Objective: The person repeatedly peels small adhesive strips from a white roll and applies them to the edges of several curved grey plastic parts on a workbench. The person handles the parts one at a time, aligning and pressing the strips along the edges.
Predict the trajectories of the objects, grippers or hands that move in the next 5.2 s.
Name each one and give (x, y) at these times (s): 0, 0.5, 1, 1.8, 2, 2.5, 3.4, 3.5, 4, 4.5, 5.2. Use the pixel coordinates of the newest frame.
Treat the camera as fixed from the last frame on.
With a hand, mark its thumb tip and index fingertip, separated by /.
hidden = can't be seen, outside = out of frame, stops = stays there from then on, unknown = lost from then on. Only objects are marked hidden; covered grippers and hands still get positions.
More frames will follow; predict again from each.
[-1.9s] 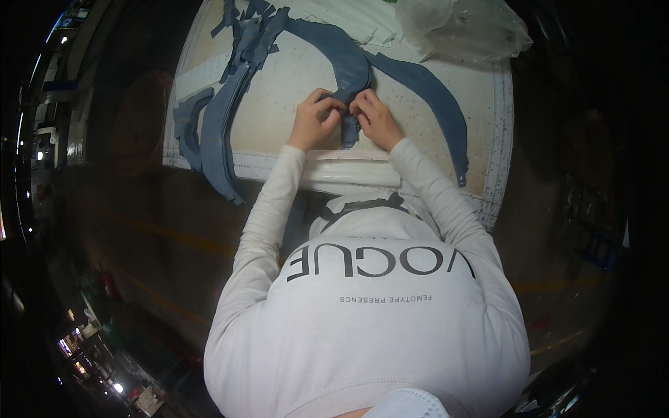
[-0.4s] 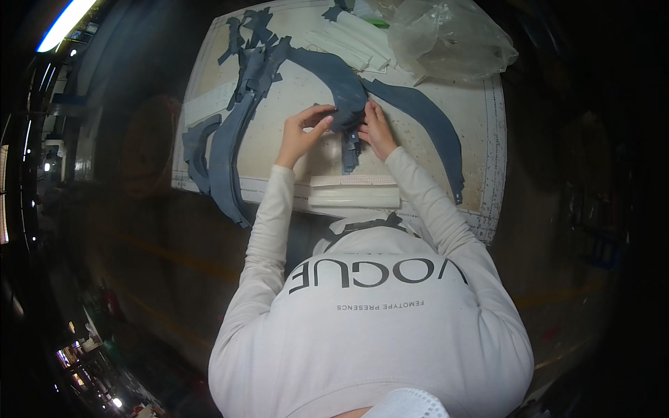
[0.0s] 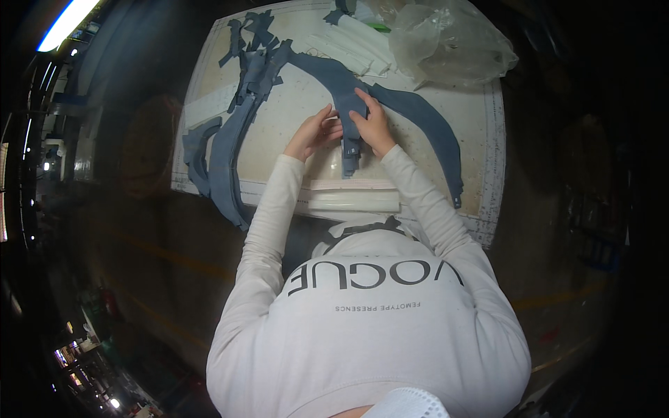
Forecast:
curved grey pieces: (339, 80) (426, 98) (432, 120) (428, 115) stops
left hand: (328, 105)/(339, 112) (355, 61)/(349, 51) (321, 159)/(323, 155) (345, 182)/(343, 173) (344, 176)/(343, 171) (343, 169)/(343, 167) (344, 173)/(343, 175) (344, 174)/(344, 177) (345, 178)/(346, 179) (347, 180)/(348, 181) (340, 143)/(347, 134)
right hand: (350, 114)/(355, 89) (452, 155)/(454, 126) (446, 178)/(459, 154) (369, 168)/(367, 160) (374, 170)/(375, 163) (379, 161)/(376, 152) (372, 165)/(363, 144) (370, 166)/(362, 142) (365, 167)/(362, 138) (364, 171)/(360, 139) (353, 150)/(354, 146)

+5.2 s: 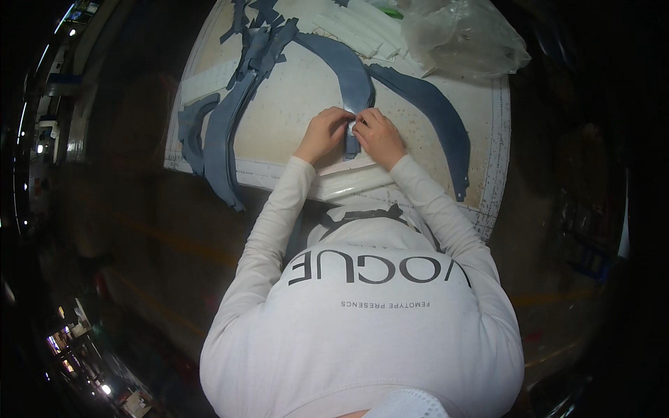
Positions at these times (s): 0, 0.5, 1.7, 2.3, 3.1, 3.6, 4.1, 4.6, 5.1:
left hand: (343, 125)/(351, 116) (341, 137)/(341, 139) (352, 128)/(354, 114) (345, 134)/(353, 118) (349, 131)/(355, 121) (345, 132)/(351, 122) (351, 153)/(354, 128) (349, 134)/(346, 127) (345, 129)/(346, 121)
right hand: (356, 133)/(357, 129) (360, 138)/(361, 134) (378, 141)/(378, 136) (362, 130)/(365, 124) (364, 127)/(367, 119) (357, 144)/(357, 136) (372, 139)/(372, 134) (370, 135)/(369, 130) (360, 134)/(358, 126)

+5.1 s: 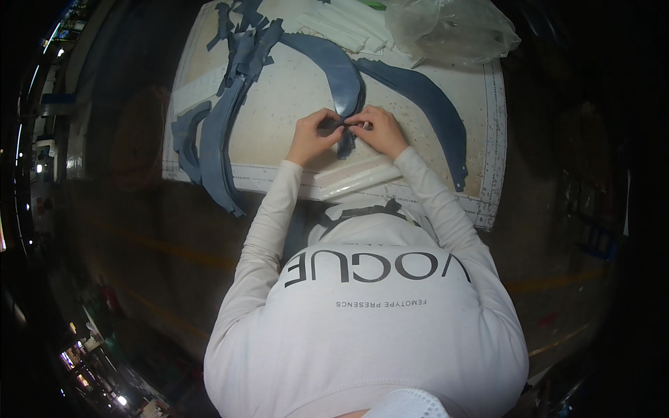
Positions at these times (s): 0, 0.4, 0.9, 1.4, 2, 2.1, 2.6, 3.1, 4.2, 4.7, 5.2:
left hand: (337, 126)/(337, 119) (335, 134)/(341, 124) (346, 146)/(344, 127) (347, 145)/(341, 129) (342, 141)/(337, 135) (341, 141)/(337, 135) (341, 134)/(336, 128) (340, 127)/(344, 123) (332, 126)/(337, 118) (345, 144)/(344, 126) (344, 141)/(343, 129)
right hand: (353, 130)/(351, 123) (353, 136)/(351, 126) (350, 133)/(354, 126) (351, 138)/(353, 132) (347, 140)/(350, 135) (346, 140)/(350, 136) (353, 133)/(356, 130) (355, 123)/(357, 119) (345, 143)/(339, 137) (366, 122)/(369, 115) (363, 123)/(361, 115)

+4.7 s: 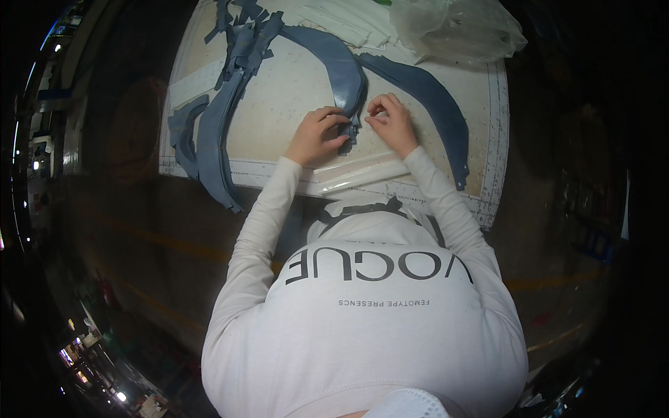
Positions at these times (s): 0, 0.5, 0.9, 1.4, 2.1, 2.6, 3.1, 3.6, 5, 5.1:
curved grey pieces: (339, 54) (338, 54) (338, 55) (338, 56) (336, 54) (374, 72) (436, 91) stops
left hand: (345, 140)/(345, 121) (344, 136)/(344, 125) (327, 118)/(326, 112) (342, 125)/(339, 119) (334, 108)/(327, 96) (322, 55)/(327, 57) (332, 73)/(331, 65) (348, 157)/(345, 154) (359, 157)/(358, 157) (359, 156)/(359, 155)
right hand: (367, 118)/(371, 111) (364, 119)/(363, 111) (367, 117)/(367, 109) (361, 120)/(356, 114) (354, 92)/(361, 83) (397, 109)/(390, 79) (459, 152)/(462, 128) (418, 138)/(413, 122) (369, 152)/(360, 133) (369, 152)/(357, 135)

